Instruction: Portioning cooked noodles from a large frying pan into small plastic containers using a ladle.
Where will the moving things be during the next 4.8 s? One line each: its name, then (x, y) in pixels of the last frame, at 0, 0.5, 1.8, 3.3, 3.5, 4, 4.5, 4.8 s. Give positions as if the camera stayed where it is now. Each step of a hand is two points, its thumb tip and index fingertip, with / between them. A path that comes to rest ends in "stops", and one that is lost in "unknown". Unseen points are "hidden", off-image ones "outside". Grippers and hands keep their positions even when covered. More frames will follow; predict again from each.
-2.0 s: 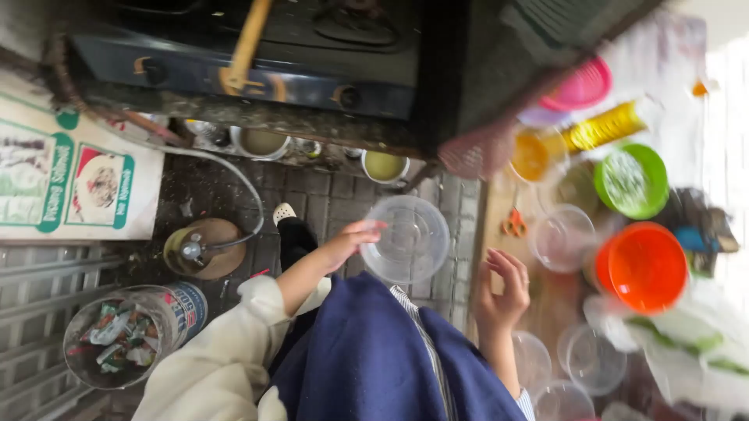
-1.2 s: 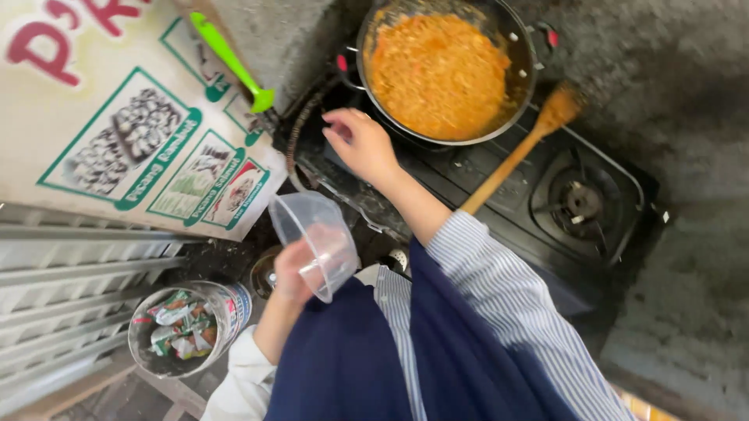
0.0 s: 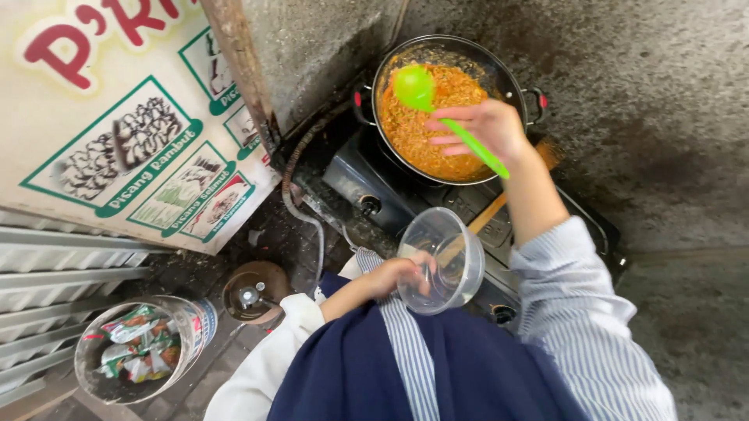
clear round plastic container: (440, 261) (402, 251) (359, 166) (338, 225) (346, 221) (354, 231) (362, 227) (361, 223)
green plastic ladle: (448, 120) (518, 118) (511, 117) (480, 123) (495, 115) (474, 125) (483, 128) (490, 111)
left hand: (420, 269)/(437, 269) (390, 264)/(407, 262) (376, 194)/(394, 180) (347, 255)/(353, 230) (348, 255)/(339, 230) (342, 248)/(332, 233) (341, 237)/(343, 229) (326, 228)/(337, 222)
right hand: (473, 110)/(431, 115) (522, 132)/(521, 131) (516, 131)/(520, 126) (492, 134)/(487, 130) (514, 142)/(508, 126) (485, 130)/(483, 135) (506, 130)/(504, 131) (518, 118)/(515, 117)

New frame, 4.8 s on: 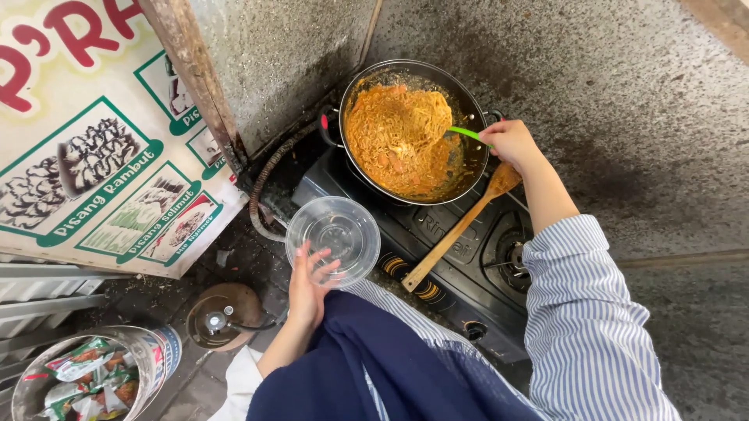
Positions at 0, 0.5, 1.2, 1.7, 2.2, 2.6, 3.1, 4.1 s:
clear round plastic container: (332, 242) (333, 245) (322, 259) (335, 253) (341, 257) (335, 263) (340, 262) (334, 256)
green plastic ladle: (456, 130) (452, 111) (432, 142) (449, 143) (466, 153) (432, 160) (442, 141) (457, 139)
left hand: (296, 249)/(308, 242) (276, 251)/(311, 239) (266, 268)/(298, 256) (280, 261)/(310, 249) (287, 264)/(316, 254) (283, 273)/(310, 261) (288, 270)/(314, 259) (282, 261)/(309, 251)
right hand: (482, 138)/(480, 136) (470, 128)/(470, 124) (445, 145)/(441, 145) (467, 150)/(464, 148) (481, 167)/(484, 170) (443, 165)/(441, 164) (458, 153)/(456, 150) (472, 159)/(471, 155)

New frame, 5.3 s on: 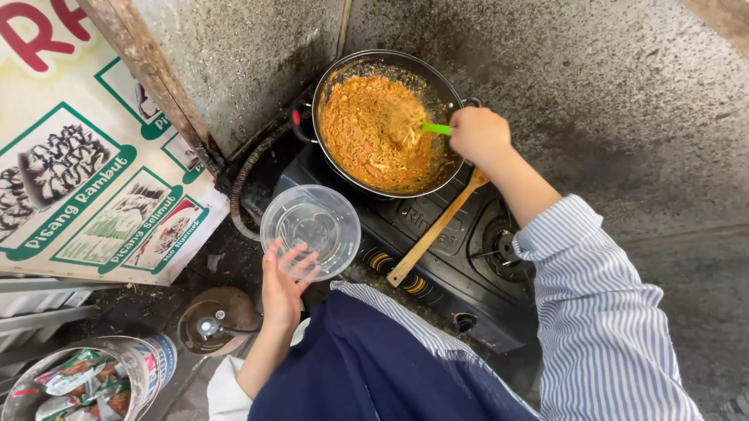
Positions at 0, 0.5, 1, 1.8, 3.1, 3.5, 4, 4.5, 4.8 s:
clear round plastic container: (310, 233) (340, 250) (326, 256) (332, 243) (280, 136) (298, 92) (323, 71) (385, 86) (394, 74)
green plastic ladle: (433, 127) (443, 102) (390, 114) (412, 133) (442, 109) (482, 76) (511, 51) (501, 23) (438, 56)
portion of cooked orange noodles: hidden hidden hidden hidden (400, 99) (432, 66) (451, 46) (435, 19) (389, 58)
left hand: (266, 254)/(279, 240) (301, 266)/(310, 254) (286, 272)/(297, 262) (289, 254)/(301, 245) (240, 150)/(250, 145) (273, 101)/(272, 100) (327, 82)/(304, 75) (367, 83)/(369, 97) (362, 71)/(374, 83)
right hand: (452, 136)/(452, 135) (458, 123)/(454, 112) (414, 114)/(411, 114) (419, 141)/(422, 139) (475, 120)/(471, 120) (522, 95)/(513, 97) (555, 66)/(548, 67) (548, 36)/(543, 38) (475, 60)/(470, 67)

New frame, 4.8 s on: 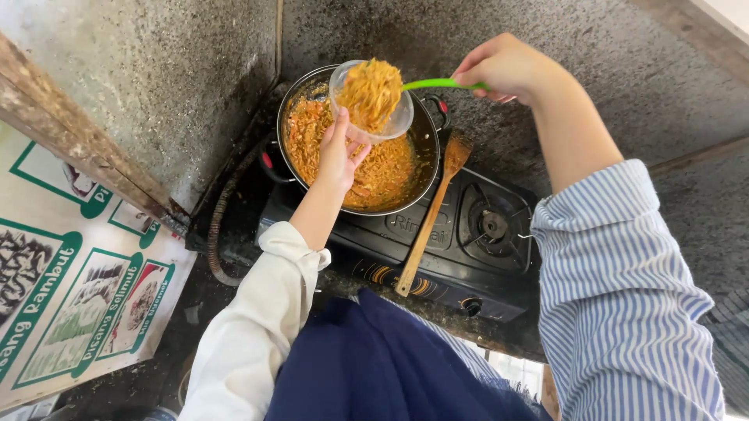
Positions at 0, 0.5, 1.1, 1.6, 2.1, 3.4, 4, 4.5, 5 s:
clear round plastic container: (371, 103) (379, 108) (379, 124) (332, 127) (281, 157) (287, 150) (286, 157) (288, 151) (306, 141)
green plastic ladle: (421, 84) (416, 102) (427, 133) (437, 130) (362, 136) (390, 137) (367, 152) (396, 124) (454, 88)
portion of cooked orange noodles: (371, 94) (376, 116) (375, 135) (330, 136) (283, 169) (289, 160) (287, 168) (289, 162) (305, 152)
left hand: (342, 109)/(349, 113) (343, 116)/(351, 120) (343, 125)/(346, 140) (306, 140)/(302, 146) (254, 184)/(251, 187) (263, 178)/(261, 179) (259, 184)/(259, 186) (262, 180)/(261, 182) (287, 166)/(278, 169)
right hand: (460, 83)/(455, 89) (470, 106)/(458, 111) (485, 158)/(474, 164) (461, 146)/(456, 136) (375, 138)/(372, 136) (415, 140)/(411, 137) (386, 155)/(384, 153) (424, 131)/(420, 127) (492, 93)/(487, 90)

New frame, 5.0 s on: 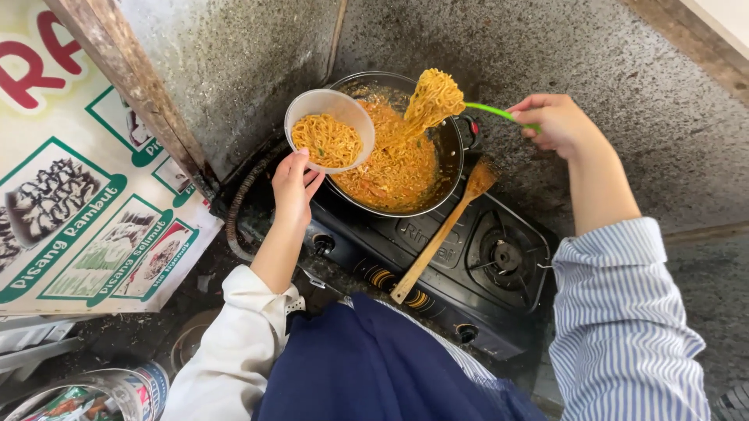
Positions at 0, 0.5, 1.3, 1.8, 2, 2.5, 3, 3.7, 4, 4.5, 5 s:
clear round plastic container: (329, 131) (339, 128) (353, 126) (345, 114) (361, 118) (426, 114) (425, 126) (435, 148) (432, 153) (416, 174) (425, 139)
green plastic ladle: (477, 106) (518, 81) hidden hidden hidden (527, 60) (465, 124) (512, 117) (477, 143) (459, 116) (454, 180)
portion of cooked orange noodles: (326, 140) (334, 137) (348, 132) (340, 120) (357, 123) (421, 121) (420, 130) (431, 152) (429, 159) (412, 178) (420, 143)
left hand: (305, 148)/(300, 152) (313, 144)/(311, 147) (337, 137)/(321, 143) (331, 127)/(310, 130) (352, 128)/(331, 130) (397, 118)/(395, 124) (394, 132)/(393, 136) (403, 137)/(393, 146) (400, 136)/(388, 151) (383, 156)/(375, 171) (388, 111)/(379, 131)
right hand: (514, 117)/(509, 114) (561, 97)/(550, 97) outside unknown

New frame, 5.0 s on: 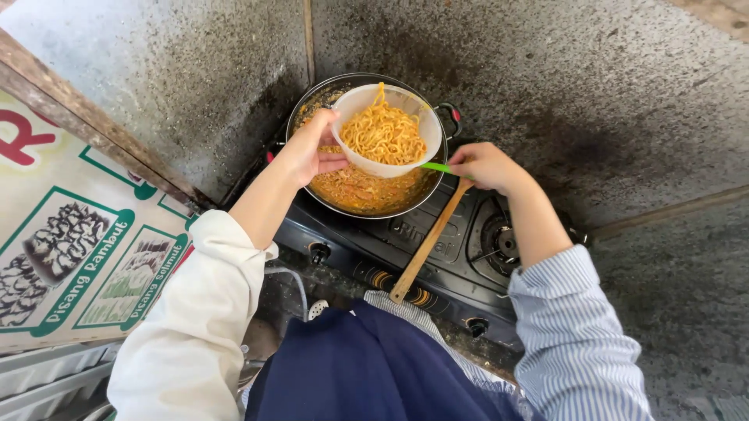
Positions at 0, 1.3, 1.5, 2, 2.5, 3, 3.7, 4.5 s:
clear round plastic container: (386, 130) (470, 265) (467, 273) (463, 274) (469, 279) (466, 278) (459, 274) (282, 237)
green plastic ladle: (431, 166) (538, 271) (524, 284) (504, 291) (524, 264) (521, 262) (537, 235) (379, 143)
portion of cooked orange noodles: (383, 134) (466, 267) (465, 273) (460, 276) (467, 279) (463, 278) (455, 275) (281, 240)
left hand: (341, 109)/(342, 129) (454, 246)/(439, 251) (452, 255)/(436, 259) (440, 260)/(438, 272) (440, 272)/(447, 251) (437, 271)/(443, 251) (427, 282)/(433, 250) (265, 280)/(236, 249)
right hand: (452, 168)/(451, 168) (558, 312)/(563, 303) (544, 325)/(547, 316) (536, 333)/(532, 321) (540, 298)/(538, 287) (547, 300)/(542, 290) (560, 279)/(555, 268) (390, 152)/(388, 146)

